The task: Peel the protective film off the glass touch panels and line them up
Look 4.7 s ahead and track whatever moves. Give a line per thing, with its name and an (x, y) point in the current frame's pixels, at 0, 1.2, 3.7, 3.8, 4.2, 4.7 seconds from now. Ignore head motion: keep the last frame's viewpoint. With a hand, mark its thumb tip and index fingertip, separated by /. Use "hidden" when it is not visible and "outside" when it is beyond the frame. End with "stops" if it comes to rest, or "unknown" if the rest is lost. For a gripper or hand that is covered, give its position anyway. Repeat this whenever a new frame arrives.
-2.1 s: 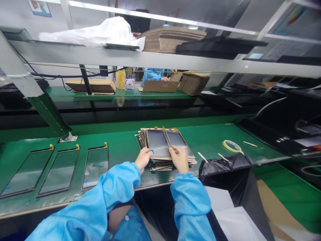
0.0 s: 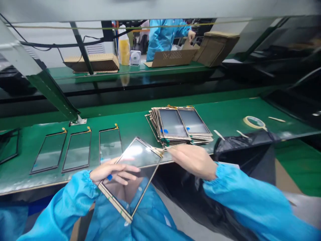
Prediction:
glass touch panel: (131, 178) (123, 145) (45, 159) (46, 156) stops
left hand: (128, 165)/(134, 159) (121, 151)/(119, 137) (50, 146)/(46, 140) (60, 144)/(58, 137) (164, 129)/(160, 123) (179, 117)/(176, 116)
right hand: (176, 157)/(169, 154) (148, 162)/(147, 166) (167, 127)/(169, 123) (170, 126)/(172, 123) (180, 127)/(181, 127) (181, 125)/(178, 124)

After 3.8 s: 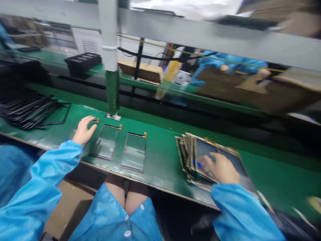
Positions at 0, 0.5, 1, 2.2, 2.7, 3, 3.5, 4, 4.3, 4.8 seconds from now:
glass touch panel: (208, 156) (206, 156) (212, 152) (146, 197) (149, 212) (158, 181) (160, 158) (159, 154) (161, 151) (170, 171)
beige backing film strip: hidden hidden hidden hidden (179, 201) (209, 187) hidden hidden hidden hidden
beige backing film strip: hidden hidden hidden hidden hidden hidden hidden (154, 184) (159, 176) hidden
left hand: (99, 127)/(99, 120) (200, 159)/(195, 150) (226, 155)/(219, 151) (153, 190)/(152, 188) (154, 195)/(155, 196) (157, 170)/(159, 168) (155, 156)/(156, 147) (153, 158)/(155, 146) (159, 165)/(160, 150) (150, 157)/(161, 157)
right hand: (206, 159)/(208, 156) (218, 165)/(217, 165) (222, 164)/(216, 161) (178, 169)/(168, 165) (173, 175)/(175, 179) (237, 214)/(227, 207) outside (170, 184)/(166, 186) (171, 177)/(170, 182) unknown

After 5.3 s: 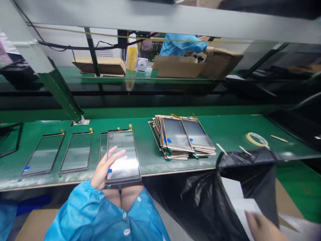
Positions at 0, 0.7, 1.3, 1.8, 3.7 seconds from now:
glass touch panel: (123, 157) (153, 151) (148, 148) stops
glass touch panel: (176, 133) (176, 133) (177, 132) (161, 161) (126, 148)
left hand: (118, 154)/(117, 147) (149, 148)/(145, 137) (176, 140)/(172, 133) (156, 153)/(159, 146) (121, 148)/(121, 136)
right hand: (233, 188)/(235, 198) (186, 133)/(186, 135) (185, 131)/(186, 135) (183, 155)/(174, 159) (223, 198)/(223, 201)

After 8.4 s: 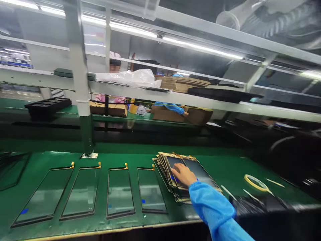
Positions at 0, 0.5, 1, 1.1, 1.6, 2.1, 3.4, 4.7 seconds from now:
glass touch panel: (181, 171) (179, 170) (183, 175) (182, 174) (184, 170) (162, 210) (152, 235) (152, 185)
right hand: (173, 169)/(174, 165) (185, 166)/(186, 167) (187, 167)/(187, 172) (187, 167)/(187, 172) (188, 165)/(187, 166) (175, 197)/(171, 207) (152, 200)/(153, 204) outside

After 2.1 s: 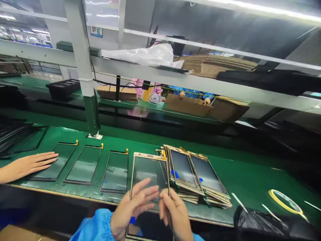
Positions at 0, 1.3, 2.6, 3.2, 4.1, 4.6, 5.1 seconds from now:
glass touch panel: (149, 197) (135, 215) (147, 173) (133, 173) (135, 197) (107, 176) (78, 155)
left hand: (143, 192)/(149, 179) (121, 214)/(129, 203) (134, 168)/(136, 158) (129, 177)/(131, 164) (127, 188)/(135, 180) unknown
right hand: (166, 190)/(161, 197) (143, 186)/(143, 189) outside (150, 202)/(147, 207) unknown

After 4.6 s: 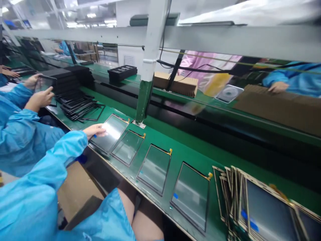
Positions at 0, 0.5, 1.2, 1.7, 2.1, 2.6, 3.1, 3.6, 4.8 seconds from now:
glass touch panel: (139, 161) (116, 132) stops
glass touch panel: (271, 214) (271, 214) (277, 211) (243, 224) (178, 219) (167, 228) (164, 232) (163, 231) (180, 219)

